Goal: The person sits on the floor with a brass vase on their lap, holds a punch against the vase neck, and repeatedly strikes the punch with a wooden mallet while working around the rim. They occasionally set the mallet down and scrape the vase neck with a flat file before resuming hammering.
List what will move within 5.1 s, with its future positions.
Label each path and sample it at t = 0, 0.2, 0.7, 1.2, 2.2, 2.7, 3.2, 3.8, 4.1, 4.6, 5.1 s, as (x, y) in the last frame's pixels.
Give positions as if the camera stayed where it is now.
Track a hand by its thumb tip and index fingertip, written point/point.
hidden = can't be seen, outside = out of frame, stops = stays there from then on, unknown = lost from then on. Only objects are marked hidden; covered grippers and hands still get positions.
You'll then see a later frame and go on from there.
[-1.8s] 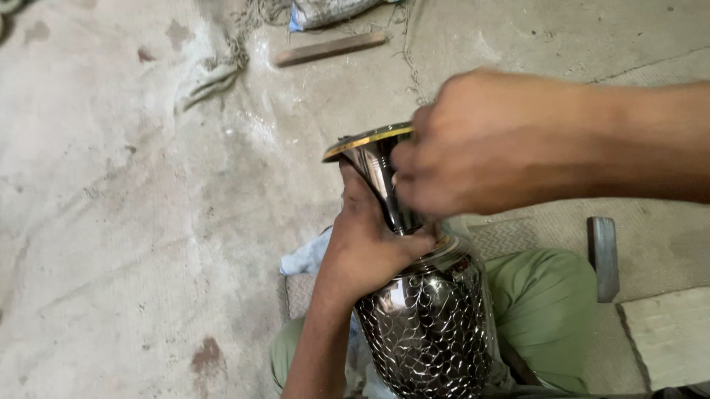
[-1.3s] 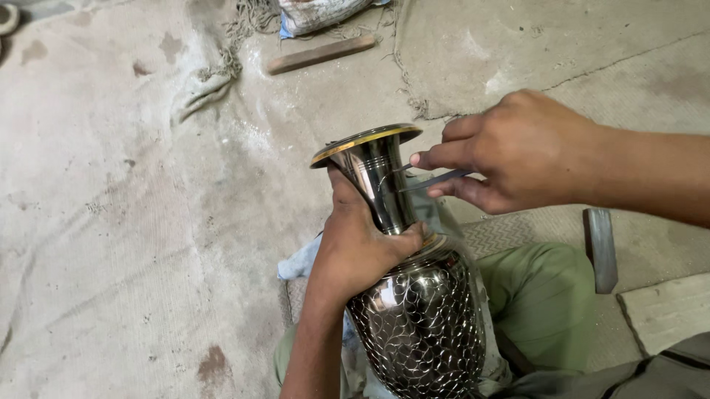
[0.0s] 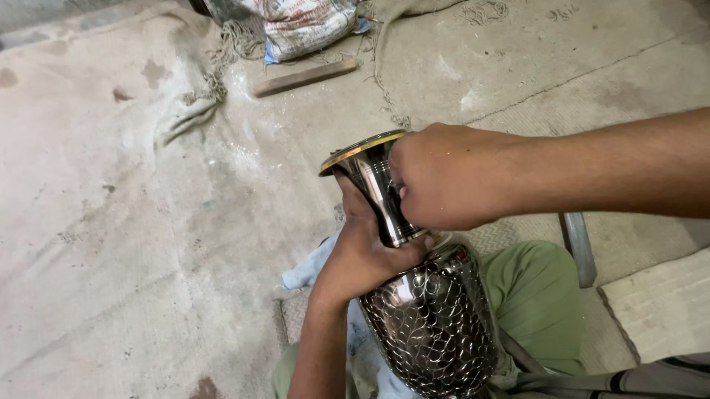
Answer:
engraved dark brass vase: (417, 282) (420, 283) (418, 282) (398, 289) (382, 303) (371, 304) (376, 300) (413, 288) (417, 283) stops
two-pronged metal divider: hidden hidden (432, 190) (464, 186) (434, 229) (401, 239) (420, 245) (425, 188) (433, 184) (440, 182) (447, 181)
left hand: (430, 242)/(363, 159) (433, 246)/(341, 164) (423, 240)/(327, 165) (360, 231)/(370, 186) (360, 218)/(332, 180) (351, 223)/(327, 186) (356, 222)/(327, 182) (391, 206)/(354, 180) (396, 202)/(354, 176) (433, 235)/(364, 172) (430, 227)/(360, 175)
right hand: (417, 212)/(425, 207) (409, 239)/(428, 222) (476, 218)/(431, 208) (439, 204)/(426, 173) (428, 239)/(422, 205) (411, 255)/(396, 220) (417, 251)/(409, 216) (447, 194)/(412, 176) (447, 193)/(410, 170) (424, 185)/(434, 174) (441, 201)/(429, 170)

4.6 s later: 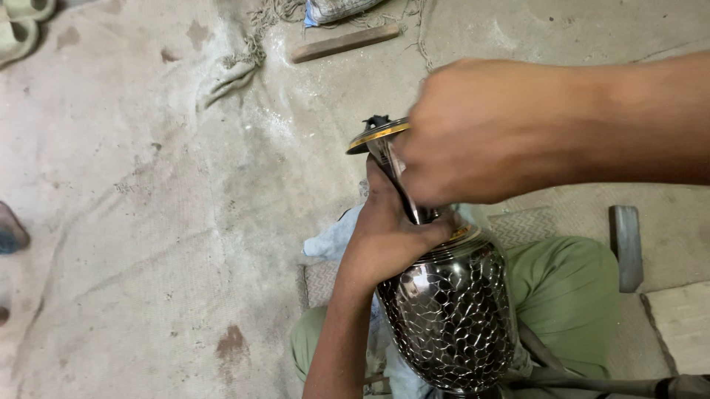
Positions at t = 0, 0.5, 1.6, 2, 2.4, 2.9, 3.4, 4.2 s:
engraved dark brass vase: (439, 272) (438, 268) (450, 266) (452, 271) (439, 272) (396, 278) (415, 277) (397, 287)
two-pronged metal divider: (470, 167) (478, 165) hidden hidden (455, 168) (471, 184) (483, 193) (446, 228)
left hand: (456, 221)/(391, 149) (453, 213)/(387, 152) (454, 222)/(391, 129) (459, 228)/(379, 135) (444, 222)/(370, 128) (370, 198)/(384, 170) (408, 197)/(368, 158) (382, 204)/(359, 160)
right hand: (451, 169)/(465, 157) (468, 187)/(460, 152) (421, 170)/(447, 190) (434, 231)/(445, 203) (501, 195)/(471, 187) (469, 204)/(463, 164) (463, 203)/(471, 179) (442, 241)/(443, 202)

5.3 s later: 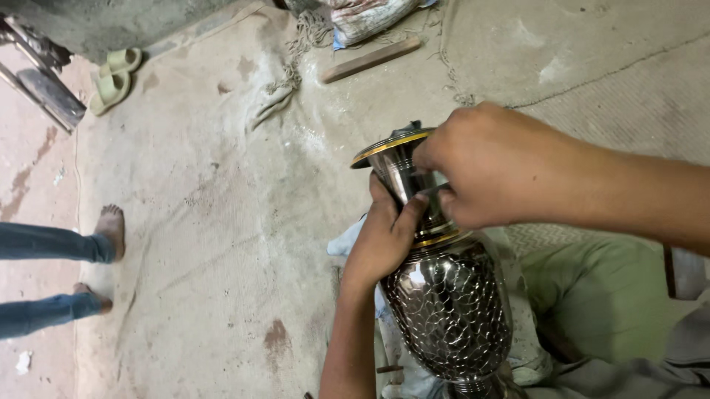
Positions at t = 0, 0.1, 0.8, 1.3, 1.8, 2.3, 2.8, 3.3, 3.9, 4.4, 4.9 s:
engraved dark brass vase: (442, 277) (443, 276) (449, 280) (447, 274) (450, 271) (455, 267) (474, 258) (483, 252) (442, 255) (426, 263) (424, 272)
two-pronged metal divider: (439, 187) (445, 183) (461, 176) (473, 171) (474, 175) (454, 181) (462, 161) (455, 169) (446, 181) (498, 182) (481, 184)
left hand: (417, 195)/(390, 168) (420, 194)/(392, 169) (462, 227)/(431, 170) (457, 221)/(405, 162) (457, 222)/(403, 164) (465, 225)/(405, 139) (483, 216)/(421, 141) (492, 214)/(438, 138) (418, 204)/(416, 162) (428, 201)/(403, 183) (413, 223)/(404, 181)
right hand: (461, 194)/(438, 175) (459, 194)/(438, 169) (454, 194)/(442, 188) (481, 189)/(461, 153) (468, 192)/(484, 171) (466, 204)/(471, 188) (431, 162)/(446, 177) (464, 211)/(463, 191) (431, 197)/(403, 169) (495, 186)/(506, 157) (486, 174)/(499, 163)

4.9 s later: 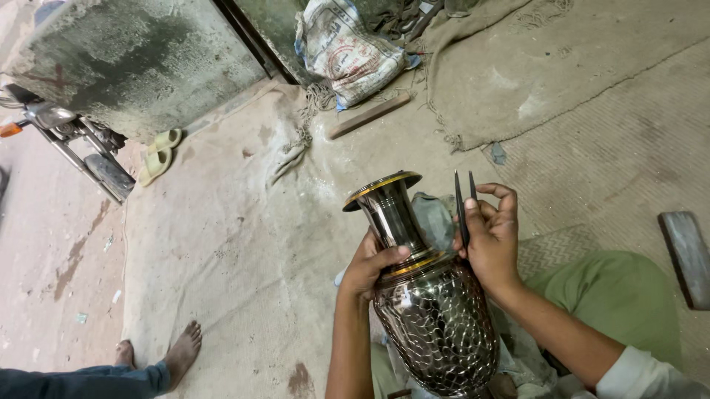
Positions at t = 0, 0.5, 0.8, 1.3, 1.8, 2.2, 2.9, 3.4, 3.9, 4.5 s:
engraved dark brass vase: (426, 297) (425, 311) (416, 316) (414, 316) (426, 316) (438, 309) (442, 305) (443, 305) (448, 303) (440, 303)
two-pronged metal divider: (466, 211) (444, 259) (431, 264) (432, 262) (440, 248) (439, 214) (444, 208) (442, 207) (440, 207) (435, 224)
left hand: (408, 251)/(400, 215) (406, 245)/(369, 203) (395, 250)/(358, 209) (395, 250)/(358, 210) (402, 237)/(369, 207) (411, 231)/(365, 209) (416, 231)/(363, 211) (438, 262)/(371, 199) (451, 256)/(383, 199) (435, 257)/(374, 203)
right hand: (469, 201)/(479, 191) (436, 276)/(431, 239) (425, 274)/(424, 240) (426, 274)/(426, 239) (438, 256)/(425, 225) (448, 223)/(417, 203) (458, 214)/(428, 201) (442, 241)/(438, 222) (458, 206)/(442, 196) (449, 235)/(460, 227)

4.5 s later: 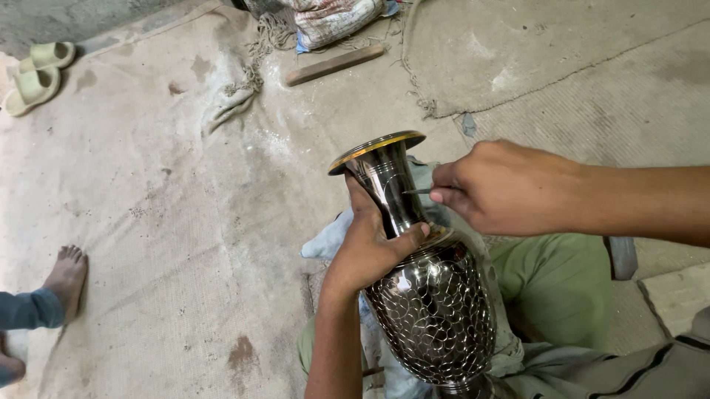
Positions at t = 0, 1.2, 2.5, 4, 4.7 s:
engraved dark brass vase: (424, 277) (439, 278) (466, 227) (428, 286) (428, 286)
two-pronged metal divider: (426, 192) hidden hidden (693, 383) (693, 383)
small metal punch with red band: outside outside outside (488, 376) (332, 295)
left hand: (424, 228)/(353, 162) (433, 240)/(359, 161) outside outside/(497, 398) (345, 318)/(338, 303)
right hand: (443, 204)/(451, 197) (446, 237)/(441, 216) (558, 282)/(555, 261) outside/(488, 351) (500, 292)/(485, 263)

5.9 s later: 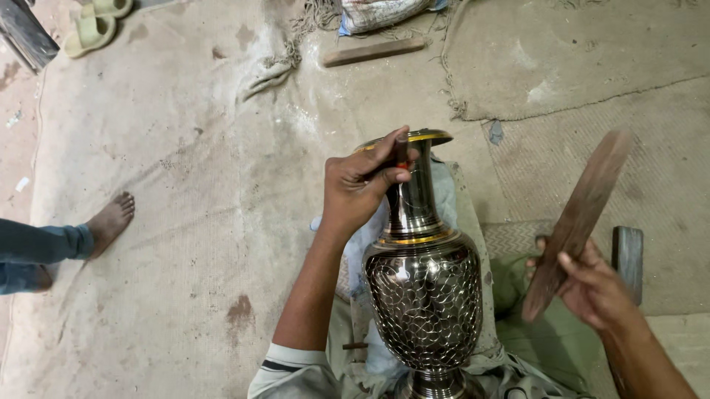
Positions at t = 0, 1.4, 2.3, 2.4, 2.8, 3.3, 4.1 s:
small metal punch with red band: (402, 155) (410, 158) (401, 158) (403, 159) (423, 165) (439, 185) (405, 174)
flat wooden mallet stick: (577, 222) (490, 109) (476, 95) (482, 86) (498, 67) (653, 186) (498, 66)
left hand: (406, 172)/(401, 129) (410, 171)/(413, 141) (406, 177)/(397, 145) (409, 178)/(398, 143) (415, 181)/(422, 152) (403, 201)/(440, 177) (408, 185)/(410, 168)
right hand: (560, 256)/(551, 231) (532, 135)/(520, 111) (544, 110)/(506, 85) (534, 109)/(501, 68) (528, 142)/(505, 109) (568, 180)/(589, 170) (543, 138)/(523, 99)

